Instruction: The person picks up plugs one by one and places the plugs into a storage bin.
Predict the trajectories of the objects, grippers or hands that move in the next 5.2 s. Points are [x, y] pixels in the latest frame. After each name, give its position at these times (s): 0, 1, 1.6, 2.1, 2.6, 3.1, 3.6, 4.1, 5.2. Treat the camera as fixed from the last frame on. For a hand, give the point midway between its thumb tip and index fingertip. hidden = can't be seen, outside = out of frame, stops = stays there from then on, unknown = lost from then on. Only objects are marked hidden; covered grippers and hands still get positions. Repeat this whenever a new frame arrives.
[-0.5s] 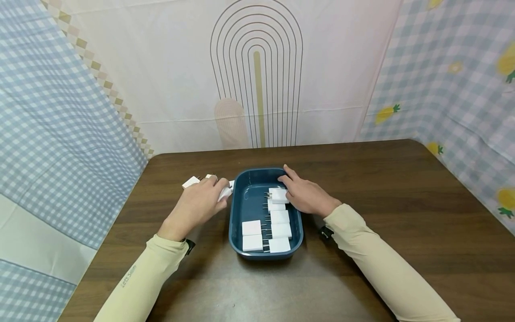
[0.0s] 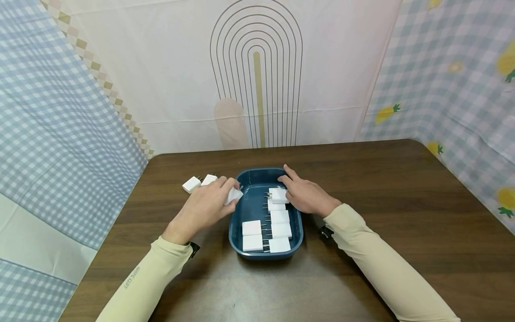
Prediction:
white charger plug: [234, 195] [240, 199] [242, 201] [246, 205] stops
left hand: [239, 194] [245, 199] [246, 201] [251, 205] stops

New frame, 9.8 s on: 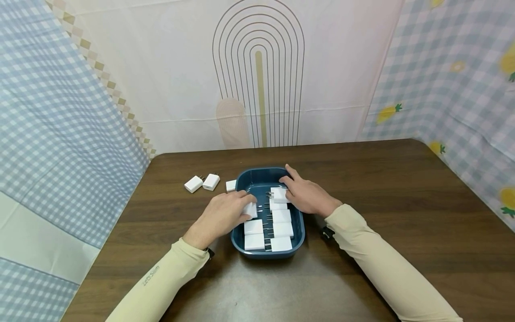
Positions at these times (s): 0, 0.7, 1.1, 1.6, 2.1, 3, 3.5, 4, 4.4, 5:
white charger plug: [231, 185] [231, 185] [231, 185] [231, 185] [232, 186] [232, 184] [231, 187] [228, 192] [227, 198] [226, 199]
left hand: [256, 210] [256, 214] [257, 215] [254, 210] [233, 185] [235, 195] [231, 196] [232, 196] [228, 197] [225, 200]

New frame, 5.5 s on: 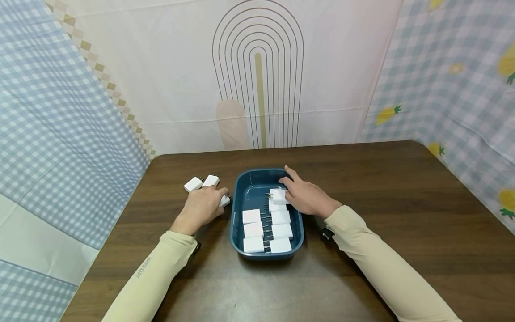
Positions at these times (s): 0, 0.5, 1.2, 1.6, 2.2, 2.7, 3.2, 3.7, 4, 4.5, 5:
white charger plug: [224, 200] [224, 196] [229, 192] [235, 192] [245, 198] [248, 202] [248, 202] [249, 201] [250, 202] stops
left hand: [225, 202] [224, 196] [231, 190] [239, 191] [250, 198] [253, 202] stops

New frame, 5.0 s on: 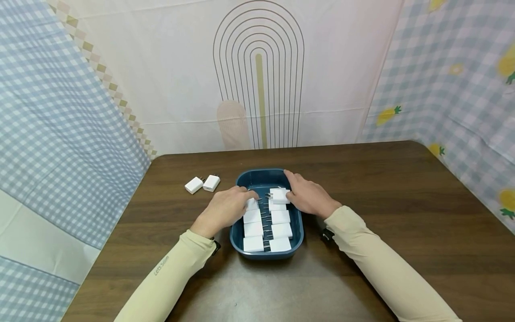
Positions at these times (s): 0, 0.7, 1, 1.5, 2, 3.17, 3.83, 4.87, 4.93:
left hand: [255, 203] [255, 203] [254, 203] [254, 204] [253, 203] [233, 191] [227, 197] stops

